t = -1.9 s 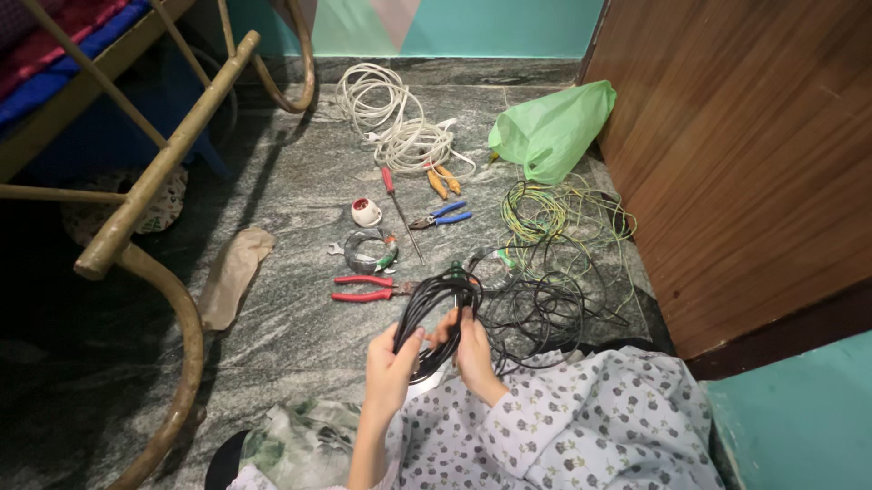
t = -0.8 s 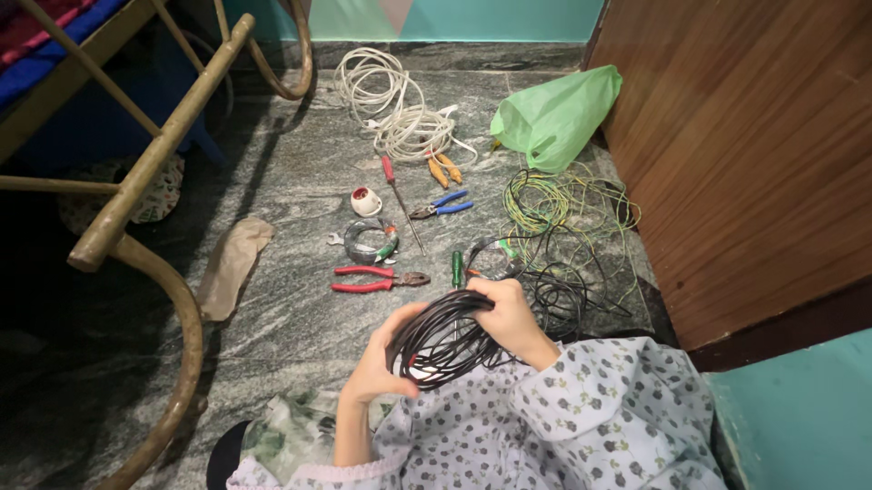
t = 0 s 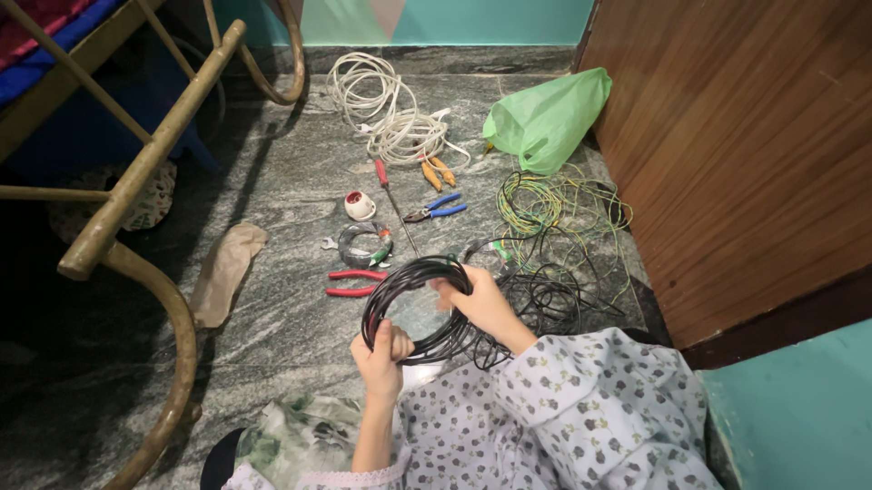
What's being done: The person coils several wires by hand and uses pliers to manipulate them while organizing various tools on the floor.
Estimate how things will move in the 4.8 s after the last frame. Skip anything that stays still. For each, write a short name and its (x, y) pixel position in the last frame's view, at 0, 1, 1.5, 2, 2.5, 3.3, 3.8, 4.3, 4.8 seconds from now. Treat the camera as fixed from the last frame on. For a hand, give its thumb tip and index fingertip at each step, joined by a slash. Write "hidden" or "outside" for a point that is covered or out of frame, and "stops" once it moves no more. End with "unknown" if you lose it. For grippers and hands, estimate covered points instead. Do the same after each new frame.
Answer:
black cable coil: (417, 310) (323, 313) (271, 324) (232, 342) (279, 317) (134, 372) (278, 317) (292, 315) (288, 313)
left hand: (383, 320)/(388, 350) (268, 348)/(292, 377) (218, 355)/(249, 376) (178, 379)/(214, 397) (221, 356)/(255, 383) (72, 443)/(140, 458) (219, 349)/(250, 370) (242, 342)/(268, 365) (235, 338)/(261, 360)
right hand: (439, 285)/(432, 282) (531, 287)/(544, 262) (655, 153)/(661, 103) (619, 220)/(607, 184) (426, 350)/(437, 298) (754, 88)/(790, 60) (570, 271)/(563, 248) (531, 338)/(515, 312) (460, 316)/(463, 307)

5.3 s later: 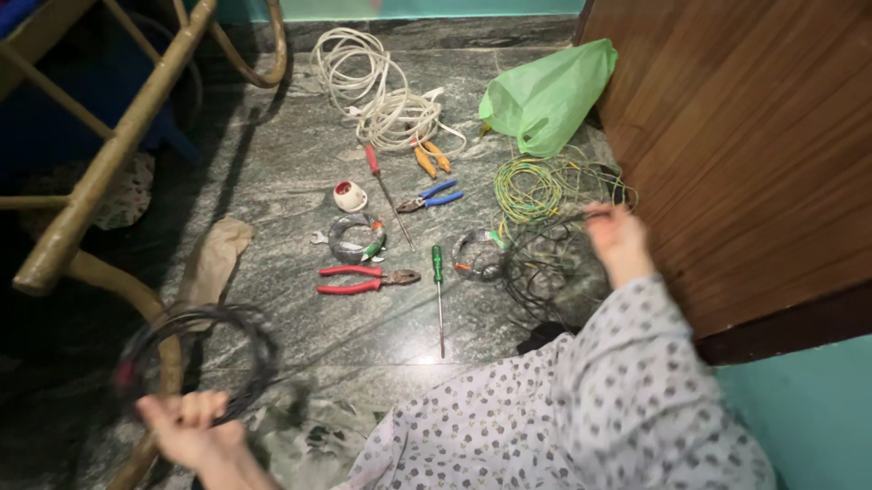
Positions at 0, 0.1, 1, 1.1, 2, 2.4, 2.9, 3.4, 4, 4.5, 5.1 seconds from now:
black cable coil: (195, 365) (161, 384) (288, 324) (294, 321) (366, 313) (354, 327) (288, 338) (373, 323) (374, 335) (335, 335) (364, 323)
left hand: (136, 407)/(173, 419) (99, 432)/(143, 447) (235, 345)/(257, 376) (243, 342)/(265, 373) (316, 320)/(325, 356) (314, 325)/(322, 356) (224, 354)/(246, 387) (336, 322)/(341, 351) (335, 334)/(333, 366) (285, 337)/(289, 371) (327, 325)/(330, 353)
right hand: (622, 196)/(603, 198) (663, 175)/(648, 180) (571, 357)/(579, 308) (596, 435)/(590, 376) (437, 351)/(447, 344) (487, 341)/(515, 326) (594, 172)/(616, 190) (526, 309)/(542, 248) (488, 299)/(501, 293) (596, 195)/(625, 200) (595, 242)/(602, 242)

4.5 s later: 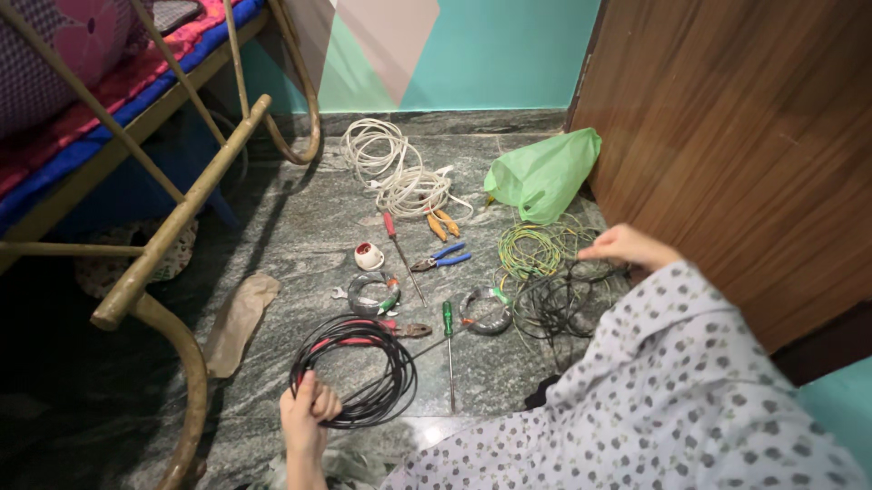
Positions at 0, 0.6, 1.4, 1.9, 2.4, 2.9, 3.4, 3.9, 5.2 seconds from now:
black cable coil: (352, 372) (376, 369) (342, 371) (299, 375) (344, 367) (369, 372) (378, 380) (391, 372) (427, 366)
left hand: (307, 373)/(308, 405) (344, 367)/(344, 394) (306, 371)/(311, 401) (246, 390)/(265, 415) (302, 374)/(313, 401) (323, 371)/(330, 400) (331, 375)/(333, 404) (345, 367)/(347, 394) (414, 379)/(416, 385)
right hand: (581, 255)/(606, 259) (587, 299)/(594, 299) (598, 294)/(592, 292) (686, 174)/(679, 155) (650, 315)/(630, 287) (518, 368)/(516, 340) (464, 419)/(467, 399) (450, 409)/(465, 402) (489, 348)/(473, 349)

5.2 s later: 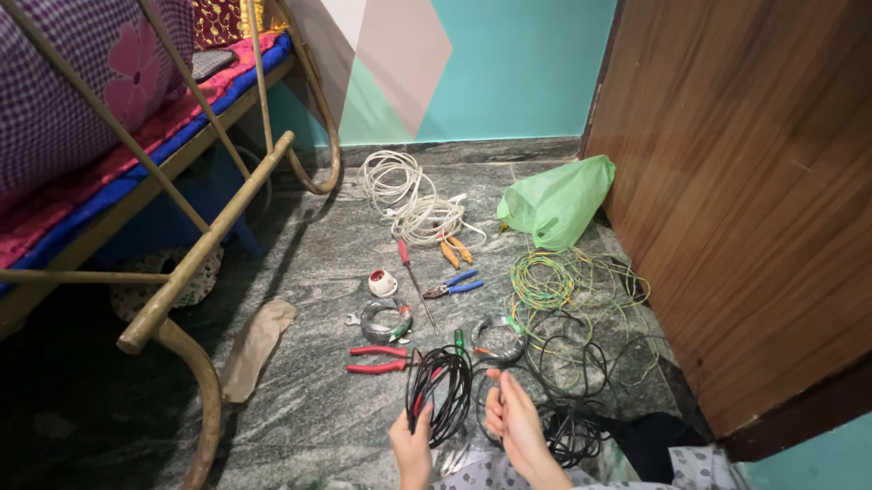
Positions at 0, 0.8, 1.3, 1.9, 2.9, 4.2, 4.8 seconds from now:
black cable coil: (440, 396) (309, 396) (258, 421) (249, 423) (279, 409) (266, 420) (280, 416)
left hand: (427, 409)/(429, 415) (268, 418)/(290, 444) (216, 441)/(251, 460) (215, 443)/(247, 462) (248, 425)/(271, 449) (218, 447)/(248, 472) (238, 437)/(263, 461)
right hand: (503, 379)/(486, 379) (590, 439)/(576, 405) (677, 217)/(676, 224) (622, 267)/(637, 276) (487, 401)/(499, 400) (551, 271)/(554, 263) (565, 304)/(570, 294)

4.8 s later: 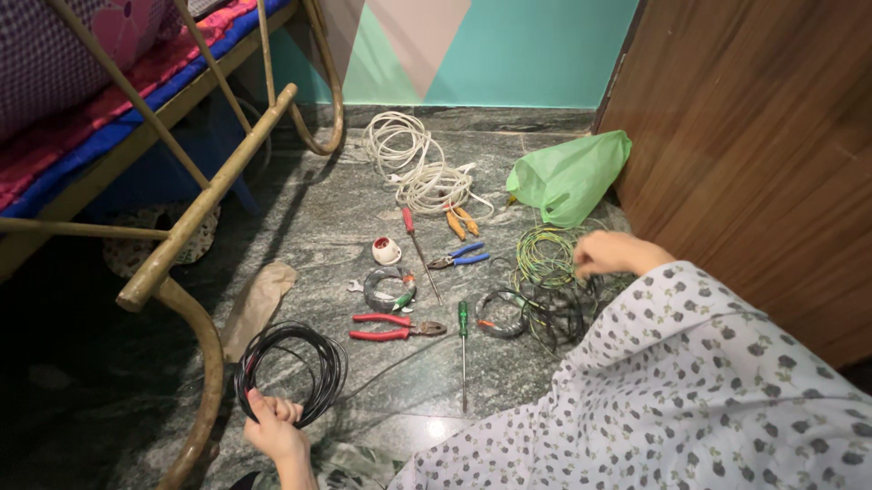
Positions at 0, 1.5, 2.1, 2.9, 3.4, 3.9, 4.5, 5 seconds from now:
black cable coil: (290, 377) (282, 383) (282, 384) (284, 383) (283, 378) (305, 366) (318, 366) (322, 356)
left hand: (247, 395)/(272, 419) (240, 398)/(265, 425) (239, 397)/(265, 421) (239, 397)/(264, 422) (229, 407)/(260, 425) (251, 395)/(283, 410) (265, 388)/(291, 407) (254, 385)/(287, 407)
right hand: (578, 278)/(583, 269) (554, 310)/(552, 296) (570, 285)/(560, 281) (560, 311)/(565, 307) (588, 205)/(589, 214) (614, 155)/(618, 159) (587, 257)/(580, 246) (497, 340)/(488, 313)

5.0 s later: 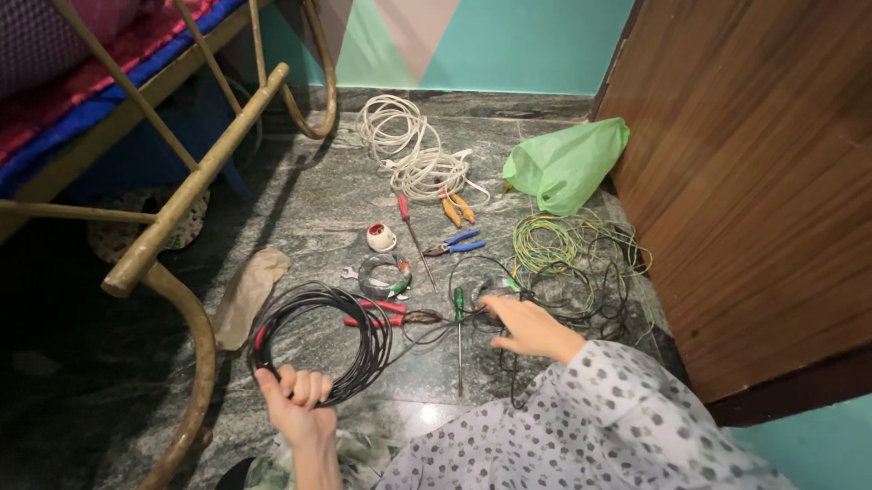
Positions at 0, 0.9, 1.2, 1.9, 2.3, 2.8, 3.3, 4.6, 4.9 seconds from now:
black cable coil: (322, 346) (367, 339) (353, 337) (236, 246) (183, 300) (263, 363) (374, 323) (413, 333) (437, 340)
left hand: (254, 374)/(287, 396) (300, 365)/(330, 391) (291, 347)/(313, 375) (162, 229)/(172, 281) (94, 291)/(113, 335) (209, 350)/(221, 379) (326, 316)/(330, 351) (373, 338)/(399, 356) (395, 341)/(415, 361)
right hand: (500, 330)/(490, 303) (695, 83)/(680, 85) (619, 247)/(613, 246) (689, 202)/(691, 200) (670, 163)/(721, 152) (640, 298)/(669, 251) (516, 354)/(516, 302) (451, 344)/(445, 339) (434, 368)/(425, 353)

